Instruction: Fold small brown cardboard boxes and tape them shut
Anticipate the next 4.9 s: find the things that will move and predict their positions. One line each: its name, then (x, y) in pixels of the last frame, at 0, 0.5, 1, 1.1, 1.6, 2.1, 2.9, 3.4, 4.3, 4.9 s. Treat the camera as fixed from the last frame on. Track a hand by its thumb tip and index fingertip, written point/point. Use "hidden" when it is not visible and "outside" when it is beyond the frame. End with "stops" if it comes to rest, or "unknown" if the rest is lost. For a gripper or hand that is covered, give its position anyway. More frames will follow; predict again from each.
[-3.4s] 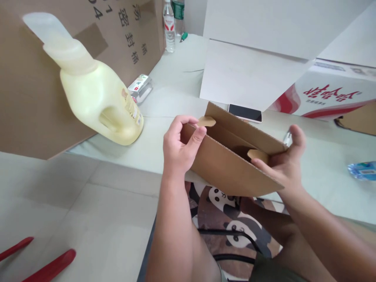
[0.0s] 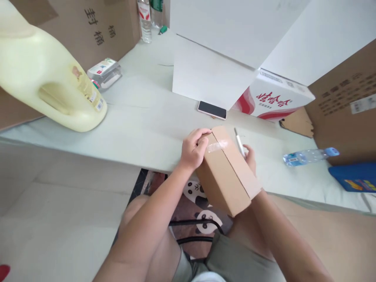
small brown cardboard box: (226, 168) (223, 172) (224, 173) (224, 173) (222, 172) (222, 172) (217, 129) (229, 122) (229, 135) (233, 136)
white utility knife: (240, 143) (254, 166) (250, 170) (249, 171) (246, 170) (249, 172) hidden hidden hidden hidden
left hand: (205, 137)/(213, 135) (205, 138)/(214, 135) (208, 139)/(215, 136) (207, 139)/(215, 136) (207, 139)/(214, 137) (208, 139)/(214, 136) (180, 110)/(183, 115) (191, 121)/(189, 126) (192, 125)/(190, 128) (195, 134)/(195, 136)
right hand: (240, 155)/(241, 149) (268, 173)/(255, 162) unknown

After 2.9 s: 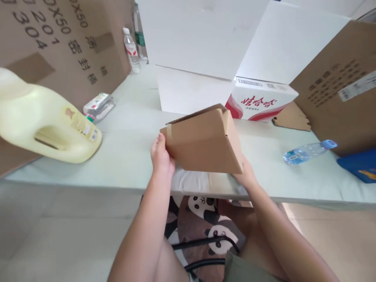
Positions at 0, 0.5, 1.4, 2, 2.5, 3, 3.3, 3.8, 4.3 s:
small brown cardboard box: (203, 141) (216, 132) (219, 144) stops
left hand: (162, 130)/(169, 133) (178, 137)/(178, 141) (180, 141)/(178, 143) (183, 149)/(184, 151) stops
right hand: (229, 164)/(230, 154) (223, 166)/(231, 147) (233, 167)/(234, 161) (247, 163)/(239, 163) (250, 161)/(239, 162) (248, 161)/(239, 164) stops

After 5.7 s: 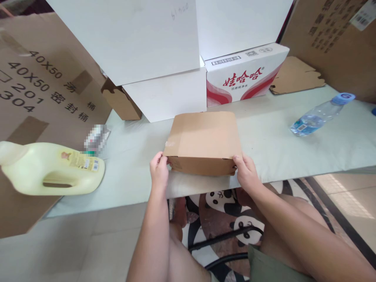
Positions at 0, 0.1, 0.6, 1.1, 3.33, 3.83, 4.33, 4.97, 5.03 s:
small brown cardboard box: (203, 143) (203, 143) (203, 143) (203, 142) (195, 146) (195, 146) (191, 138) (187, 129) (186, 128)

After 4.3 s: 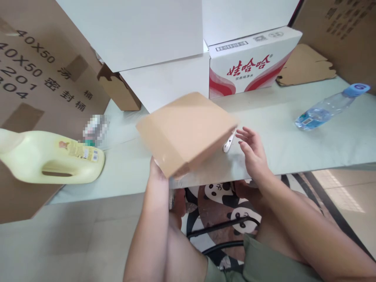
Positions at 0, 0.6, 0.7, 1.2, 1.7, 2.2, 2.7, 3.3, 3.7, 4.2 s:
small brown cardboard box: (192, 130) (187, 120) (186, 119) (168, 107) (197, 142) (199, 135) (197, 139) (197, 139) (203, 132) (200, 129)
right hand: (240, 142)/(238, 132) (213, 152)/(220, 125) (215, 152)/(219, 126) (234, 145)/(237, 126) (228, 147)/(227, 134) (226, 141)/(230, 140) (221, 147)/(226, 137) (220, 151)/(220, 138) (228, 148)/(232, 134) (228, 147)/(234, 131)

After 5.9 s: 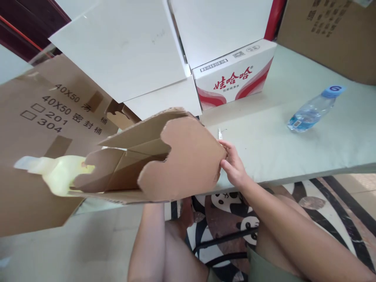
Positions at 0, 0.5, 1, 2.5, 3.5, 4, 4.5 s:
larger brown carton with notched flaps: (159, 159) (187, 135) (212, 128) (277, 68) stops
small brown cardboard box: (122, 119) (122, 119) (122, 119) (122, 119) (119, 124) (113, 150) (162, 174)
right hand: (221, 161)/(218, 142) (239, 146)/(220, 143) (220, 154)/(223, 151) (297, 55)/(304, 54) (124, 129)/(123, 124) (121, 144)/(127, 150) (187, 161)/(200, 144)

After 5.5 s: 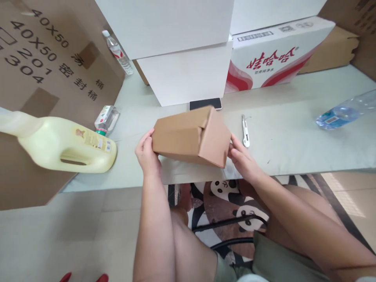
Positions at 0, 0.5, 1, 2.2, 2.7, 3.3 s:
white utility knife: (246, 131) (246, 131) (246, 131) (259, 127) (240, 159) (229, 163)
small brown cardboard box: (192, 137) (218, 133) (206, 140) (192, 170) (192, 172) (189, 174)
left hand: (151, 137)/(155, 132) (204, 150)/(207, 177) (173, 136)/(174, 132) (186, 141)/(187, 132) stops
right hand: (231, 148)/(221, 130) (241, 137)/(231, 126) (209, 161)/(197, 146) (227, 140)/(228, 136) (214, 155)/(214, 145) (204, 159)/(204, 146)

